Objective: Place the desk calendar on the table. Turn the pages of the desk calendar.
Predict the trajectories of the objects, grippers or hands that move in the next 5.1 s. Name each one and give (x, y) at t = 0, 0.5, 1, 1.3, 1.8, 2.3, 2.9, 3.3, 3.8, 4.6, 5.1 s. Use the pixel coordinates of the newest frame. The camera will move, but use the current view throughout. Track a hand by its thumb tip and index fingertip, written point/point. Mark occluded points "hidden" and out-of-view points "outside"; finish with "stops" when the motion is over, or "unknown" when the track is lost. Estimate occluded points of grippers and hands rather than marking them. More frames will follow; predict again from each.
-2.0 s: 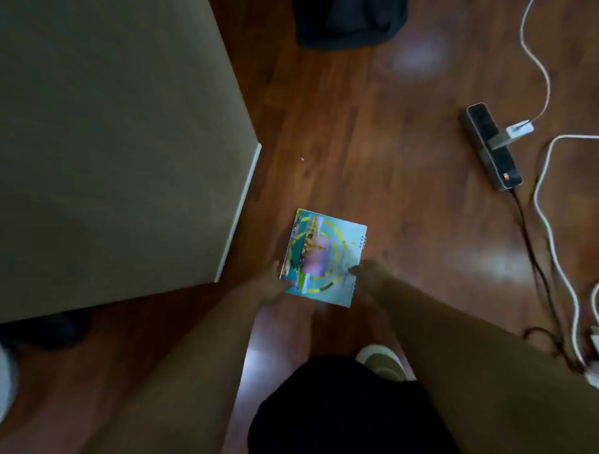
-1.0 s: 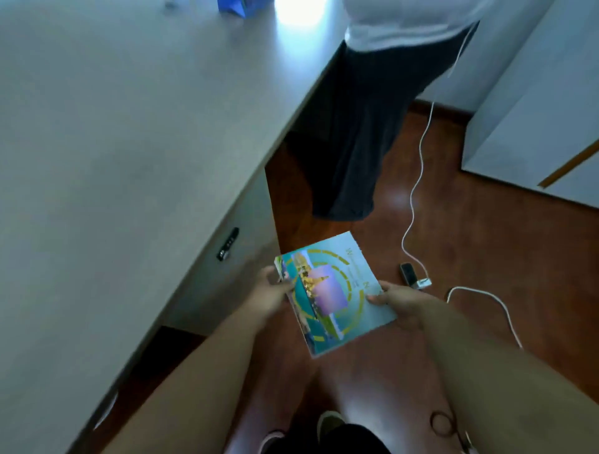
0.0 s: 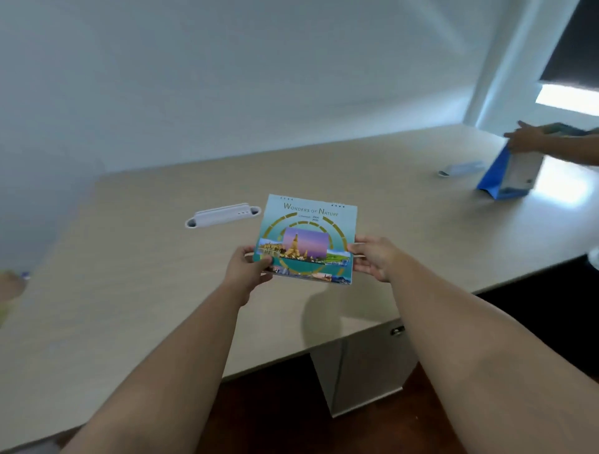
spiral-bound desk calendar with teal cover: (307, 240) (222, 245) (232, 237) (234, 233) (234, 237) (235, 240) (234, 238) (239, 242) (232, 225) (234, 237) (234, 236)
left hand: (269, 260)/(260, 254) (190, 271)/(190, 266) (193, 242)/(196, 244) (197, 233)/(199, 236) (203, 243)/(201, 242) (209, 261)/(201, 252) (221, 260)/(215, 249) (212, 262)/(209, 259) (177, 202)/(185, 200) (202, 239)/(207, 236) (214, 242)/(211, 228)
right hand: (347, 250)/(347, 243) (262, 240)/(257, 231) (263, 227)/(261, 217) (265, 224)/(259, 218) (266, 226)/(262, 218) (267, 242)/(264, 234) (258, 255)/(261, 241) (264, 234)/(262, 232) (284, 223)/(278, 223) (263, 235)/(260, 221) (264, 235)/(256, 229)

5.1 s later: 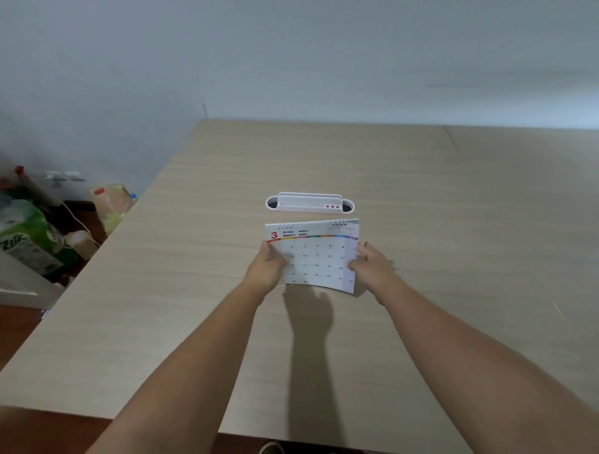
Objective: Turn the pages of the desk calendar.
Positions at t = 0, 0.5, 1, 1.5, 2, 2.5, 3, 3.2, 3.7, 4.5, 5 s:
spiral-bound desk calendar with teal cover: (314, 256) (313, 267) (316, 257) (317, 259) (316, 258) (315, 260) (317, 261) (318, 262) (314, 259) (315, 265) (315, 243)
left hand: (286, 261)/(287, 238) (276, 256)/(287, 249) (275, 249)/(274, 233) (273, 238)/(270, 234) (274, 239)/(278, 233) (273, 240)/(279, 229) (276, 240)/(274, 227) (274, 240)/(272, 226) (270, 245)/(265, 232) (272, 245)/(267, 246) (274, 225)/(277, 228)
right hand: (352, 264)/(343, 250) (356, 265)/(348, 260) (367, 187)/(351, 189) (353, 230)/(357, 238) (359, 229)/(359, 238) (350, 232)/(357, 228) (352, 224)/(359, 220) (352, 219)/(362, 214) (361, 233)/(359, 229) (356, 257)/(365, 250) (355, 232)/(353, 226)

